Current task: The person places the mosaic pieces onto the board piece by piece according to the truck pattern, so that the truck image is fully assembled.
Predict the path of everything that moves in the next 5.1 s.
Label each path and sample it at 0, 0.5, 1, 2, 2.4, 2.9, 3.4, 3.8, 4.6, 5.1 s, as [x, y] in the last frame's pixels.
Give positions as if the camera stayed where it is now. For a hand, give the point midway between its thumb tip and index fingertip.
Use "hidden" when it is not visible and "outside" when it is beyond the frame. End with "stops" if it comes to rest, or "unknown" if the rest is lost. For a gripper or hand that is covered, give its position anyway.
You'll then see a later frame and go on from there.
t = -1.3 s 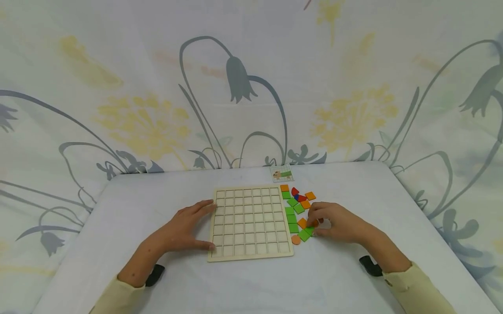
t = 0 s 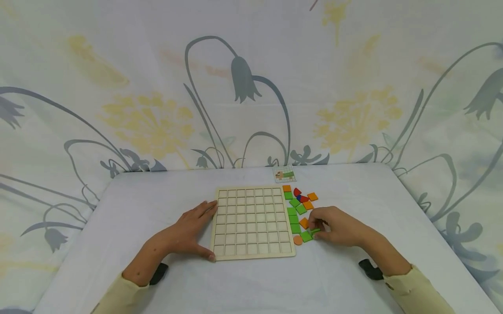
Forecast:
green square tile: [314, 232] [304, 227] [286, 223] stops
green square tile: [296, 229] [296, 229] [296, 229] [296, 229] [296, 229] [296, 229] [296, 227] [297, 228] [282, 221] [272, 223]
right hand: [313, 233] [303, 227] [287, 222] [283, 222] [282, 225] [295, 225] [298, 229] [298, 229] [283, 220] [275, 222]

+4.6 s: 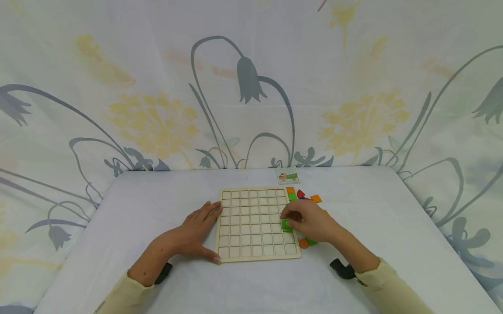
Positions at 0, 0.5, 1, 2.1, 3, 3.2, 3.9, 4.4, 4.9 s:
green square tile: hidden hidden hidden [297, 219] [298, 224] [299, 224] [293, 222] [287, 217] [286, 217]
right hand: [286, 222] [278, 223] [278, 225] [298, 219] [300, 224] [300, 225] [296, 220] [291, 215] [289, 215]

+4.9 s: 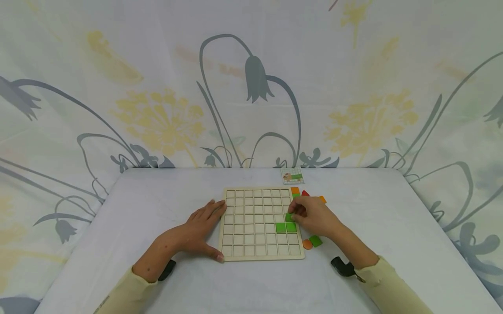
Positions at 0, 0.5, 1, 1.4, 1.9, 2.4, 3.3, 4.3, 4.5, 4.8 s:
green square tile: [316, 241] [316, 241] [316, 241] [315, 240] [314, 241] [308, 231] [280, 213] [279, 218] stops
right hand: [293, 216] [295, 214] [309, 229] [315, 241] [315, 240] [310, 228] [282, 210] [293, 204] [305, 202] [310, 209]

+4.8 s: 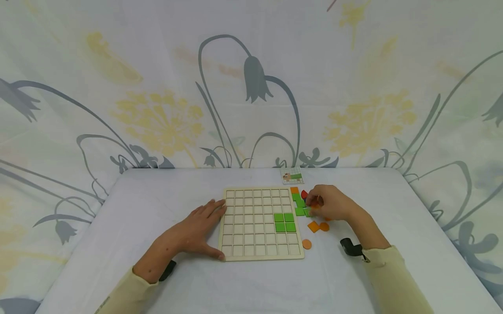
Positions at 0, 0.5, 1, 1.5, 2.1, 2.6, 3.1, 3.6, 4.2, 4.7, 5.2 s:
green square tile: [308, 212] [308, 212] [294, 214] [275, 220] [269, 224] stops
green square tile: [301, 203] [301, 203] [301, 203] [301, 203] [301, 203] [301, 203] [301, 203] [301, 203] [300, 205] [301, 204] [290, 205]
right hand: [309, 209] [310, 212] [297, 213] [279, 218] [272, 222] [272, 224] [285, 206] [303, 199] [303, 203] [303, 203] [292, 204]

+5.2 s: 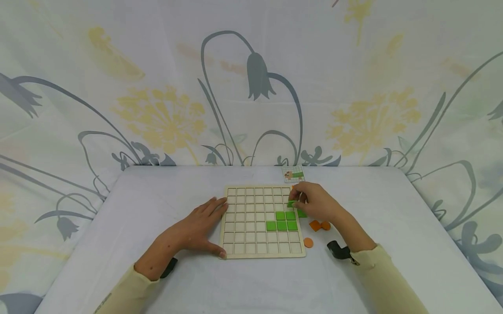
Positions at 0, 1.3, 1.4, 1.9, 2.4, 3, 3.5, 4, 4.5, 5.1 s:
green square tile: [292, 204] [271, 215] stops
green square tile: [302, 214] hidden hidden hidden [301, 212] [302, 213] [289, 215] [268, 218] [260, 223] [260, 226]
right hand: [294, 202] [273, 212] [273, 212] [284, 205] [304, 208] [306, 212] [292, 213] [270, 216] [262, 221] [263, 221]

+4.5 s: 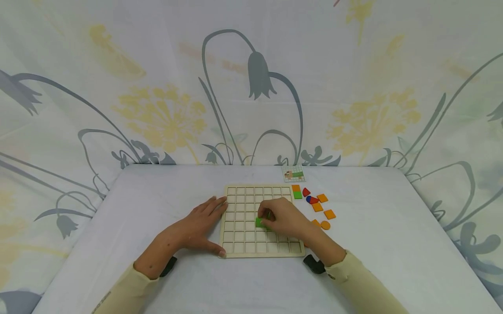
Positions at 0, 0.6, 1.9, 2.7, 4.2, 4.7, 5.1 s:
green square tile: [298, 195] [298, 195] [297, 196] [298, 198] [261, 216] stops
right hand: [261, 220] [263, 221] [300, 196] [300, 198] [264, 213] stops

